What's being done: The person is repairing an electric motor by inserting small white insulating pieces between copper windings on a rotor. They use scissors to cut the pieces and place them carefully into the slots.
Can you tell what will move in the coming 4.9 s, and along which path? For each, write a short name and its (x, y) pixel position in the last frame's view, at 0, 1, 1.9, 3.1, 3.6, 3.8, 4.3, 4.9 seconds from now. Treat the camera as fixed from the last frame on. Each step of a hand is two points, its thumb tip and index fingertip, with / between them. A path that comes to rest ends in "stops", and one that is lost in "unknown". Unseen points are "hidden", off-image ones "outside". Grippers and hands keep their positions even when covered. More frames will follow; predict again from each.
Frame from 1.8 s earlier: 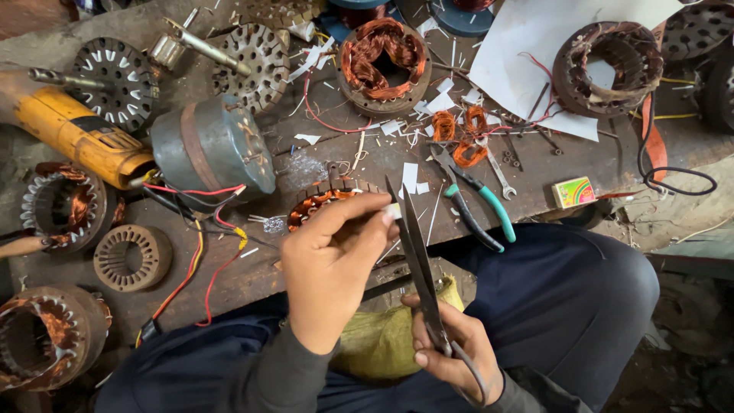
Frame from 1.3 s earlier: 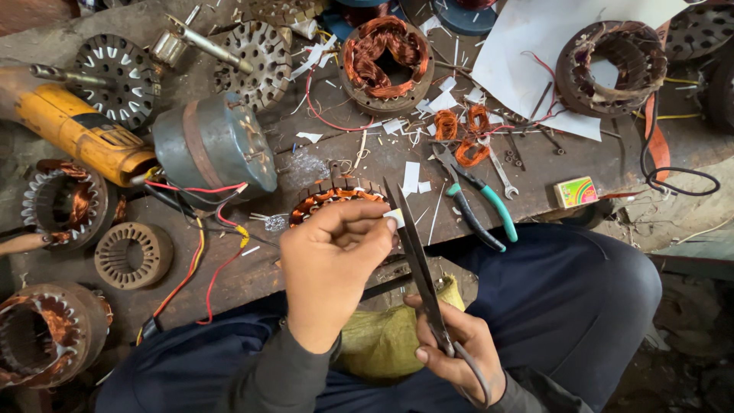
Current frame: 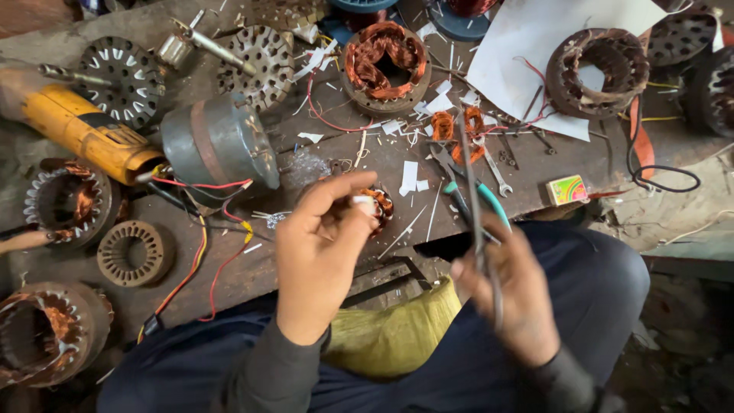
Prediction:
large metal scissors: (478, 235) (440, 135) stops
small white insulating piece: (362, 201) (366, 258) (380, 267) (382, 266) (383, 266) (381, 257) (396, 252) (421, 213)
left hand: (367, 211)/(370, 184) (359, 259)/(354, 246) (371, 267)/(370, 262) (375, 268)/(379, 260) (372, 266)/(369, 263) (372, 261)/(374, 252) (357, 251)/(362, 241) (338, 205)/(308, 184)
right hand: (453, 272)/(474, 227) (375, 267)/(372, 241) (393, 274)/(394, 260) (389, 272)/(389, 256) (393, 271)/(394, 259) (390, 266)/(394, 240) (408, 253)/(401, 240) (429, 216)/(433, 208)

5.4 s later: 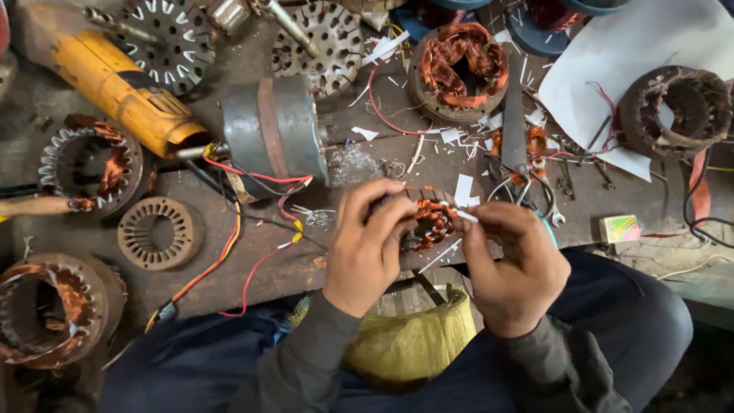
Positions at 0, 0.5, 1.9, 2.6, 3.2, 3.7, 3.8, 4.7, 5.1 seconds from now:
small white insulating piece: (467, 216) (441, 240) (449, 249) (444, 253) (434, 245) (433, 245) (434, 245) hidden hidden
copper-wound rotor with shaft: (415, 221) (419, 237) (428, 244) (428, 239) (423, 236) (420, 236) (421, 236) (425, 262) (423, 256)
left hand: (402, 224)/(409, 203) (407, 261)/(424, 245) (418, 276)/(435, 256) (420, 266)/(435, 250) (428, 250)/(415, 243) (428, 248)/(416, 244) (428, 248)/(416, 245) (442, 293)/(437, 258) (438, 289)/(434, 255)
right hand: (470, 222)/(482, 209) (449, 253)/(452, 245) (457, 255)/(462, 251) (457, 262)/(455, 245) (446, 254)/(449, 234) (445, 250)/(449, 234) (444, 250)/(449, 234) (441, 290)/(459, 273) (438, 285)/(457, 271)

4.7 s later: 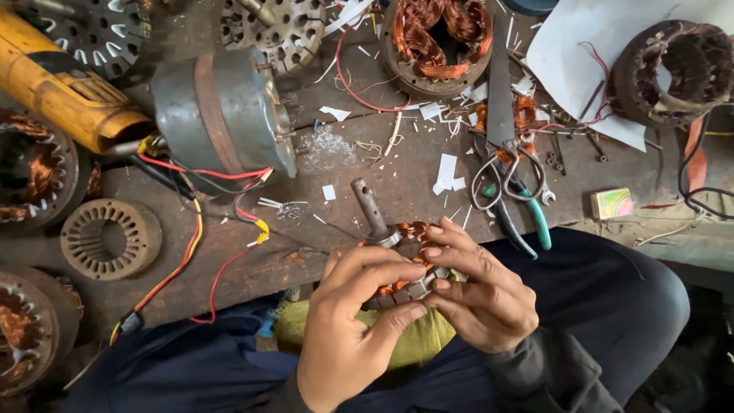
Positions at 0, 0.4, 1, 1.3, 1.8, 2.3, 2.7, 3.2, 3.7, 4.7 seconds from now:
copper-wound rotor with shaft: (403, 273) (401, 267) (401, 273) (400, 268) (399, 271) (407, 261) (409, 254) (404, 252) (400, 246) (402, 242)
left hand: (423, 307)/(416, 269) (419, 302)/(412, 265) (419, 308)/(414, 268) (417, 305)/(411, 264) (413, 297)/(408, 264) (421, 298)/(405, 247) (404, 270)/(406, 235) (403, 263)/(400, 224) (402, 262)/(384, 261) (393, 258)/(384, 253)
right hand: (422, 300)/(441, 281) (419, 295)/(439, 278) (417, 297)/(435, 279) (416, 294)/(435, 280) (421, 287)/(431, 271) (432, 268)/(443, 259) (431, 265)/(439, 265) (430, 255)/(436, 259) (419, 258)/(425, 257) (418, 254)/(424, 254)

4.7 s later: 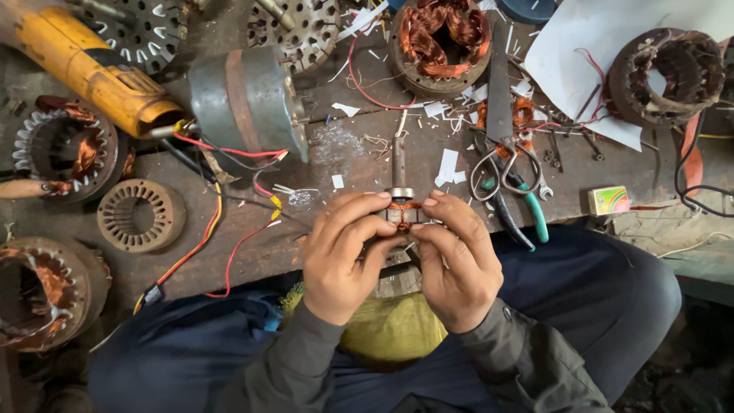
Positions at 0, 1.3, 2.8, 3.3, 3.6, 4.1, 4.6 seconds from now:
left hand: (393, 231)/(384, 223) (383, 206)/(374, 185) (383, 221)/(383, 188) (383, 234)/(382, 203) (376, 238)/(378, 212) (377, 237)/(377, 209) (380, 234)/(381, 206)
right hand: (417, 229)/(421, 226) (427, 203)/(438, 170) (414, 228)/(409, 192) (413, 242)/(411, 204) (405, 249)/(409, 211) stops

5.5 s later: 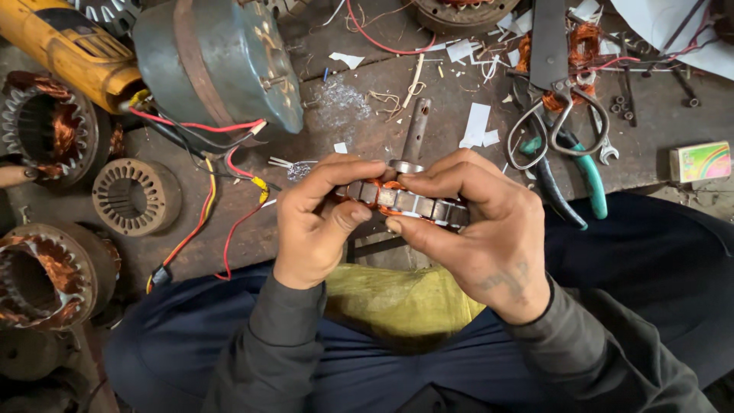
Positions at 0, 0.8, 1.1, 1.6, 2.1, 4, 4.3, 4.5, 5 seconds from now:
copper-wound rotor with shaft: (403, 201) (407, 206) (402, 211) (384, 193) (391, 193) hidden hidden (416, 170) (420, 181)
left hand: (368, 213)/(377, 168) (384, 218)/(383, 176) (384, 218)/(368, 164) (380, 224)/(365, 169) (399, 230)/(371, 171) unknown
right hand: (397, 227)/(408, 188) (412, 233)/(417, 190) (406, 243)/(428, 204) (388, 265)/(404, 212) (435, 228)/(443, 181) unknown

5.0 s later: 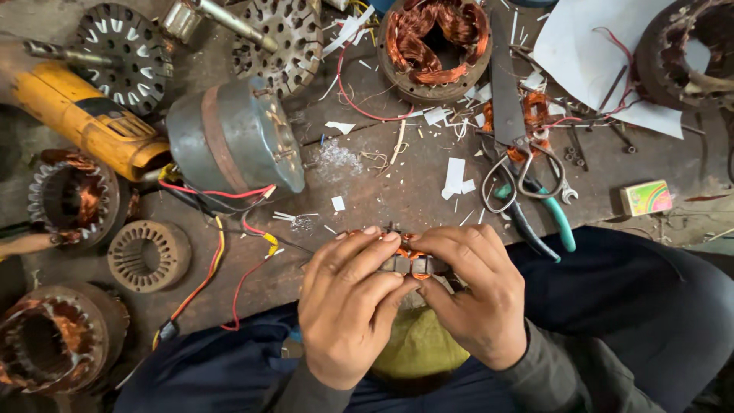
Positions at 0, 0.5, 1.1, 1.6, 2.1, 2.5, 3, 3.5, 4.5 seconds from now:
left hand: (414, 278)/(393, 273) (393, 283)/(399, 274) (385, 274)/(394, 268) (386, 278)/(389, 271) (382, 281)/(393, 274) (380, 275)/(390, 271) (385, 283)/(393, 270) (385, 285)/(395, 267) (395, 273)/(399, 267)
right hand: (421, 272)/(418, 238) (414, 276)/(424, 241) (412, 274)/(422, 240) (414, 275)/(421, 239) (412, 273)/(418, 238) (412, 269)/(431, 240) (421, 264)/(432, 258) (422, 259)/(429, 253) (441, 256)/(428, 255)

